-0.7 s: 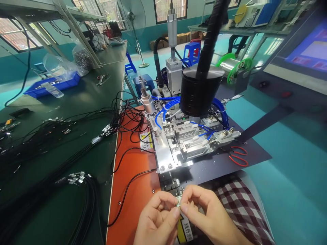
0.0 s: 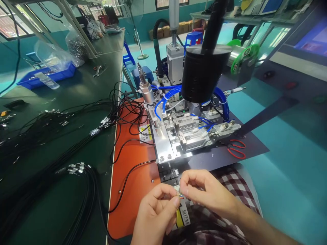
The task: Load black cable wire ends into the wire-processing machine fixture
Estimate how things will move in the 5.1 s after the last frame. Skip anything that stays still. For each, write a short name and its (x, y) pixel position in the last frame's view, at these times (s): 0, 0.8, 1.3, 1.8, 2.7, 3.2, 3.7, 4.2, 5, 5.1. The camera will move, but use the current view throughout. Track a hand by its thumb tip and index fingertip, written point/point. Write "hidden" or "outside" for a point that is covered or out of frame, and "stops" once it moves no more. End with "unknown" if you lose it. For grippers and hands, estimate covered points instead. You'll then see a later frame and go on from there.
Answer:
black cable with stripped wire ends: (180, 195) (177, 196) (179, 196) (178, 198) (180, 199) (181, 204) (180, 198) stops
left hand: (181, 194)/(177, 199) (178, 193)/(178, 200) (179, 194)/(177, 199) (179, 198)/(179, 200) (180, 200)/(185, 196) (180, 197)/(180, 199) stops
right hand: (177, 190)/(184, 196) (177, 191)/(185, 203) (181, 194)/(182, 199) (176, 195)/(183, 202) (181, 198)/(185, 206) (186, 199)/(189, 208) (185, 195)/(188, 204) (181, 200)/(184, 209) (181, 200)/(182, 209) (182, 196)/(182, 202)

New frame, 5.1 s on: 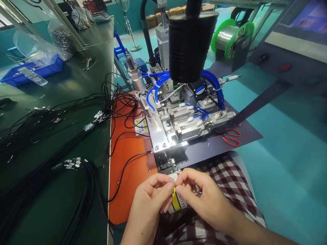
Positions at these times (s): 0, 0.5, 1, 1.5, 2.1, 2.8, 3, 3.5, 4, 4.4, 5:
black cable with stripped wire ends: (174, 185) (174, 182) (171, 163) stops
left hand: (176, 181)/(174, 186) (174, 179)/(174, 185) (162, 172)/(170, 168) (159, 173)/(170, 162) (159, 173)/(170, 163) (159, 174)/(170, 162) (159, 176)/(170, 162) (159, 178)/(170, 163) (160, 173)/(170, 162) stops
right hand: (177, 182)/(177, 187) (176, 177)/(176, 183) (177, 157)/(179, 164) (175, 157)/(178, 163) (175, 157)/(178, 163) (175, 157)/(178, 163) (176, 157)/(178, 163) (175, 157)/(178, 165) (176, 157)/(176, 161) stops

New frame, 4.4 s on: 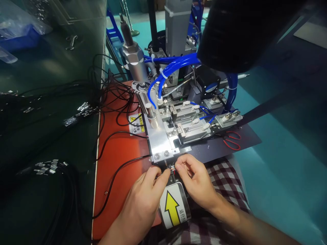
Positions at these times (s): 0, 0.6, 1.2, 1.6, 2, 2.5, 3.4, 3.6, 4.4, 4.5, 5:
black cable with stripped wire ends: (172, 169) (172, 169) (172, 169) (173, 170) (172, 170) (173, 170) (171, 169) (172, 168) (172, 166) (172, 167) (138, 189)
left hand: (160, 182)/(171, 169) (158, 182)/(171, 170) (157, 181)/(170, 170) (158, 181)/(169, 170) (159, 181)/(170, 170) (159, 181)/(170, 170) (153, 190)/(166, 171) (154, 188)/(169, 170) (156, 183)/(169, 169) (157, 185)/(171, 171) (134, 216)/(131, 191)
right hand: (178, 164)/(177, 170) (176, 164)/(175, 168) (174, 164)/(177, 168) (177, 164)/(180, 174) (175, 170)/(177, 177) (177, 163)/(180, 173) (178, 158)/(177, 171) (177, 159)/(178, 170) (175, 159)/(177, 169) (175, 160)/(176, 170) (174, 165)/(175, 172)

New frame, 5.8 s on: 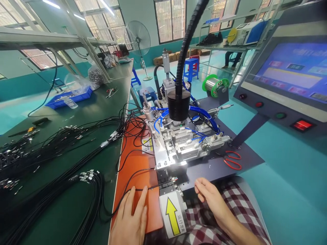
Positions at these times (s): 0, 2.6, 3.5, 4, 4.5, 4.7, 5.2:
black cable with stripped wire ends: (152, 188) (138, 175) stops
black cable with stripped wire ends: hidden (146, 206) (158, 211) (165, 232) (179, 211) (184, 207) (185, 214)
left hand: (140, 208)/(146, 187) (135, 202)/(140, 194) (130, 208)/(136, 201) unknown
right hand: (195, 180)/(197, 192) (158, 238)/(160, 243) (209, 202)/(204, 224) (161, 227)/(163, 230) (183, 213)/(181, 212) (186, 204)/(190, 208) (186, 204)/(188, 214)

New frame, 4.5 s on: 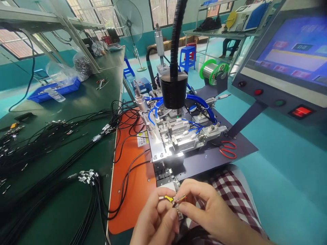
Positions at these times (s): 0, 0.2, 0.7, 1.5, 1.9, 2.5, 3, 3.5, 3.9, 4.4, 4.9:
black cable with stripped wire ends: (175, 203) (180, 199) (181, 205) (181, 203) (181, 203) (182, 207) (181, 207) (183, 210) (177, 204) (176, 202) (176, 201)
left hand: (177, 202)/(177, 198) (179, 201)/(178, 202) (181, 201)/(184, 214) (180, 205)/(182, 199) (180, 198)/(178, 207) (181, 201)/(178, 213) (180, 203)/(179, 217) (183, 204)/(180, 215) (178, 198)/(175, 209) stops
right hand: (179, 204)/(177, 203) (182, 195)/(186, 198) (182, 196)/(184, 204) (183, 205)/(189, 216) (183, 208)/(188, 218) (184, 203)/(188, 209) (181, 201)/(185, 210) (181, 200)/(185, 205) (178, 205)/(181, 206) (176, 201)/(180, 204) (176, 202)/(180, 205)

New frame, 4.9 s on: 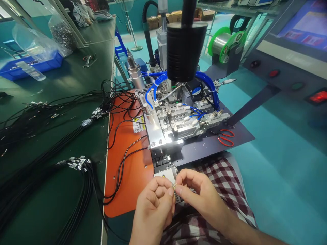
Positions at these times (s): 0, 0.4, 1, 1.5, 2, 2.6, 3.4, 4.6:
right hand: (174, 188)/(178, 192) (175, 186)/(180, 192) (175, 182)/(179, 191) (173, 193)/(176, 196) (177, 191)/(179, 194) (174, 190)/(177, 193) (173, 188)/(178, 192) (178, 184)/(181, 195)

